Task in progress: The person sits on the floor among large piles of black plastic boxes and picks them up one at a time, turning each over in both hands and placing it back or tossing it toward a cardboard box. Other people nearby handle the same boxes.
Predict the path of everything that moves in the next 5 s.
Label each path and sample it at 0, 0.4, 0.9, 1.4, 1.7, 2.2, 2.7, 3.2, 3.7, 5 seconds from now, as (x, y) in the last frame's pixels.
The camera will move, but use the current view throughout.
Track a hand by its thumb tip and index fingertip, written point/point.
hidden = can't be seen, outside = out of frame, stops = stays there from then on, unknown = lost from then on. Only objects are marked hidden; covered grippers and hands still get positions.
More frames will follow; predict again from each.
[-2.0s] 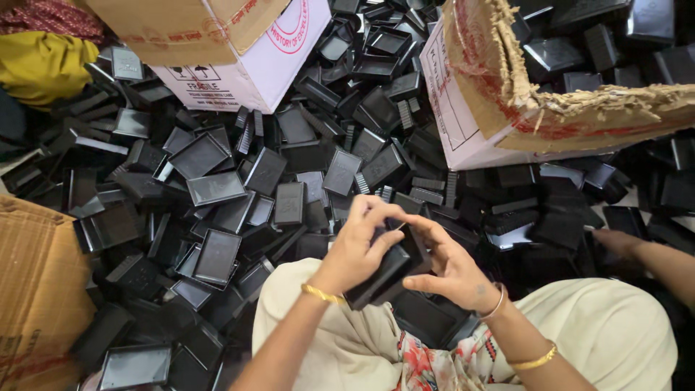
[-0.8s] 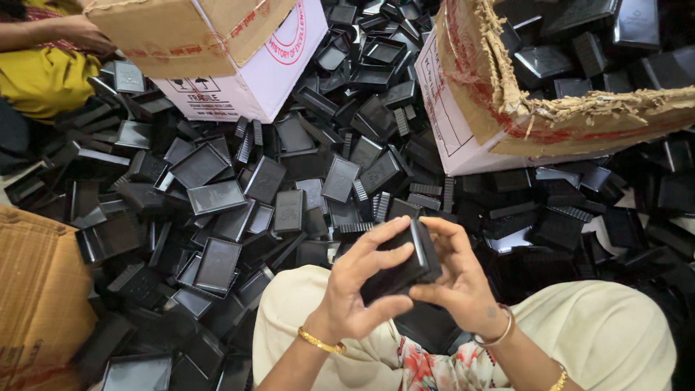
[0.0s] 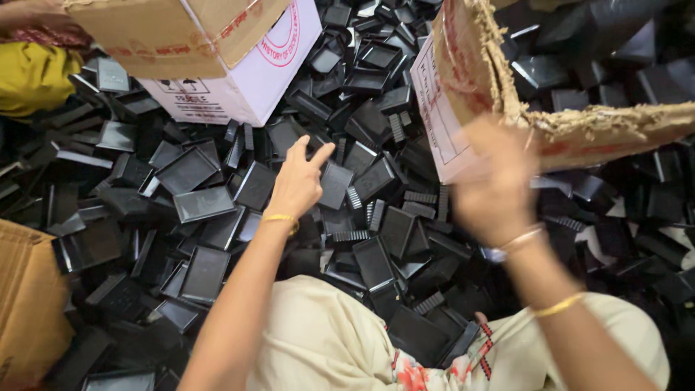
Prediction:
black plastic box half: (335, 185) (335, 185) (287, 197) (391, 244) (393, 247) (384, 248) (384, 255) (403, 252) hidden hidden
left hand: (318, 174)/(333, 144) (299, 176)/(297, 168) (281, 222)/(268, 215) (391, 286)/(386, 247) (387, 281)/(386, 241) (386, 289)/(386, 248) (383, 304)/(383, 254) (384, 276)/(372, 243) (305, 220)/(280, 201) (315, 147)/(288, 135)
right hand: (449, 173)/(455, 157) (378, 209)/(366, 180) (369, 223)/(362, 174) (410, 269)/(408, 202) (405, 276)/(414, 202) (407, 280)/(411, 205) (398, 291)/(418, 201) (431, 247)/(426, 220) (396, 240)/(393, 209) (417, 323)/(425, 308)

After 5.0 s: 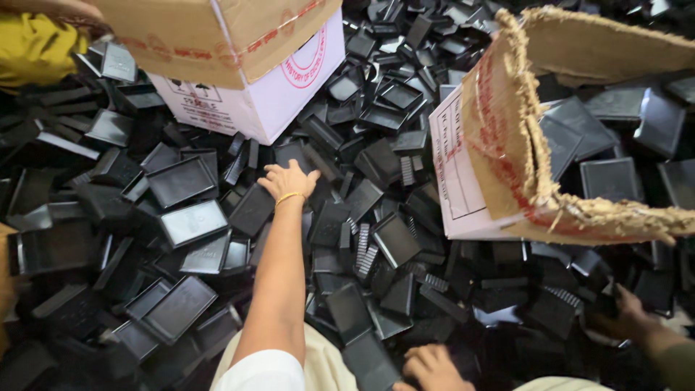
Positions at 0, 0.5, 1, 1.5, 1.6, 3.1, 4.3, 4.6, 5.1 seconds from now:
shallow black plastic tray: (291, 157) (295, 177) (292, 352) outside outside hidden hidden hidden hidden
left hand: (319, 172)/(292, 155) (313, 194)/(304, 178) (280, 344)/(280, 283) outside/(366, 372) outside outside/(131, 383) (265, 372)/(245, 309) (330, 238)/(302, 208) (209, 321)/(181, 313)
right hand: (395, 378)/(406, 362) (353, 368)/(355, 358) outside/(355, 374) outside/(420, 357) outside/(425, 365) unknown

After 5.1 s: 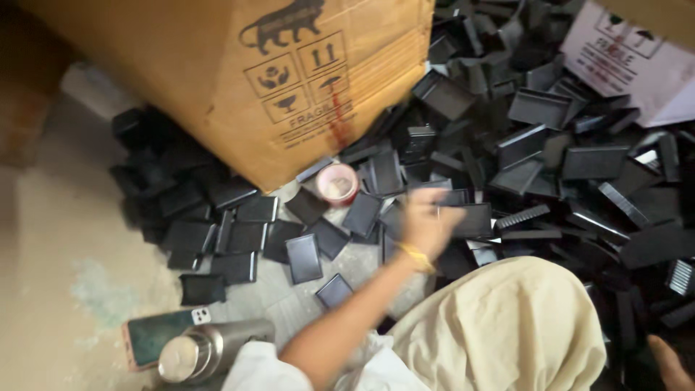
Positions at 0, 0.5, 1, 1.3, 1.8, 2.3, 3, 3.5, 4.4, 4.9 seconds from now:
black plastic box half: hidden hidden hidden hidden (579, 219) (572, 259) outside outside hidden hidden
black plastic box: hidden hidden hidden hidden hidden hidden hidden hidden (633, 390) outside
left hand: (463, 220)/(449, 198) (403, 246)/(367, 229) outside/(687, 240) (659, 354)/outside (577, 238)/(585, 213) (563, 256)/(585, 241) outside (689, 377)/outside (629, 370)/(641, 367) (666, 367)/(692, 350)
right hand: (640, 316)/(661, 310) (605, 324)/(634, 306) outside/(662, 380) outside outside/(629, 382) (603, 330)/(690, 329) outside outside outside outside

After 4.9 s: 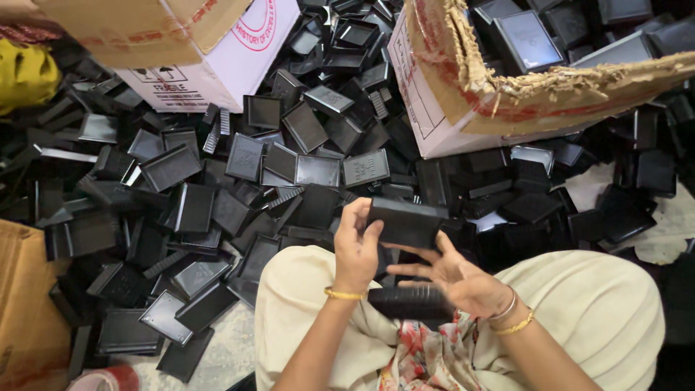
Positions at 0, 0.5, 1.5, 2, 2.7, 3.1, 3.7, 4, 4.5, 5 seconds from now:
black plastic box: (405, 224) (403, 296) (405, 281) (450, 190) hidden hidden hidden hidden hidden hidden
ribbed black plastic box: hidden hidden hidden hidden hidden (427, 225) (490, 216) (502, 217) (490, 222) (458, 240)
left hand: (380, 224)/(375, 204) (403, 310)/(392, 270) (423, 321)/(395, 264) (395, 274)/(369, 234) (430, 276)/(462, 268) (421, 237)/(430, 208) (399, 215)/(401, 209) (429, 243)/(431, 217) (435, 257)/(431, 222) (452, 229)/(439, 183)
right hand: (445, 287)/(410, 230) (411, 280)/(404, 243) (424, 290)/(414, 236) (465, 205)/(474, 178) (488, 213)/(502, 177) (454, 224)/(452, 202) (504, 204)/(522, 174) (540, 196)/(517, 181) (513, 202)/(503, 185) (468, 219)/(469, 189)

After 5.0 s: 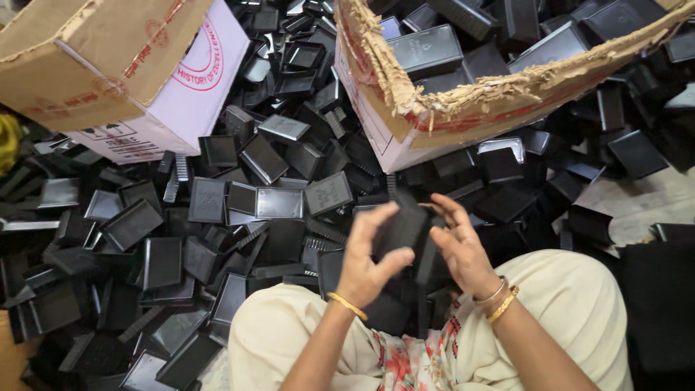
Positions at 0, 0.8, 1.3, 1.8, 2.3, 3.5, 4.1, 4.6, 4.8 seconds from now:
ribbed black plastic box: (430, 252) (466, 229) (424, 241) (416, 233) hidden hidden hidden hidden hidden
ribbed black plastic box: hidden hidden hidden hidden hidden (386, 256) (394, 270) stops
left hand: (414, 248)/(395, 202) (410, 267)/(417, 232) (427, 272)/(414, 222) (399, 256)/(394, 228) (355, 276)/(335, 237) (408, 285)/(366, 239) (423, 309)/(379, 250) (420, 320)/(374, 257) (417, 310)/(377, 248)
right hand: (436, 229)/(435, 197) (477, 211)/(492, 191) (441, 242)/(449, 192) (434, 238)/(432, 204) (408, 226)/(415, 202) (417, 265)/(391, 225) (432, 289)/(403, 233) (429, 301)/(408, 232) (426, 289)/(393, 234)

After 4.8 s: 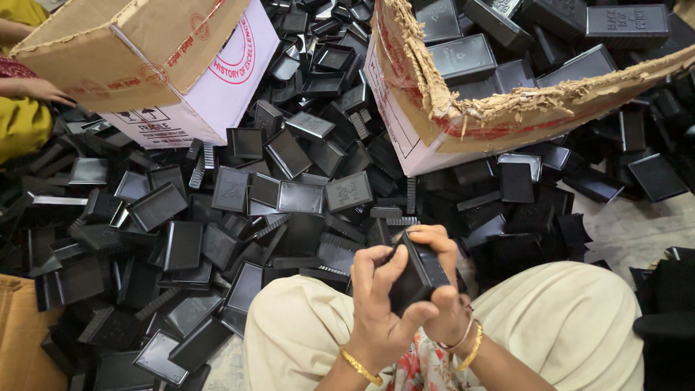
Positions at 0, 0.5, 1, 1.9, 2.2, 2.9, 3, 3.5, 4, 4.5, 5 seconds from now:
ribbed black plastic box: (415, 274) (435, 258) (491, 129) hidden hidden hidden hidden hidden hidden hidden hidden
ribbed black plastic box half: hidden hidden hidden (388, 216) (345, 225) (335, 229) (314, 223) (278, 226) (279, 228) (374, 240) (389, 242)
left hand: (436, 310)/(400, 248) (448, 295)/(419, 240) (398, 242)/(388, 219) (400, 232)/(374, 216) (356, 234)/(338, 224) (344, 236)/(325, 227) (324, 232)/(306, 226) (290, 236)/(273, 233) (293, 237)/(276, 235) (380, 258)/(363, 228) (398, 268)/(369, 229)
right hand: (448, 290)/(416, 235) (479, 237)/(444, 214) (550, 124)/(528, 130) (419, 279)/(420, 245) (427, 322)/(413, 283) (400, 311)/(401, 278) (400, 303)/(404, 279) (362, 282)/(365, 258) (349, 270)/(326, 245) (386, 256)/(387, 204) (399, 233)/(395, 202)

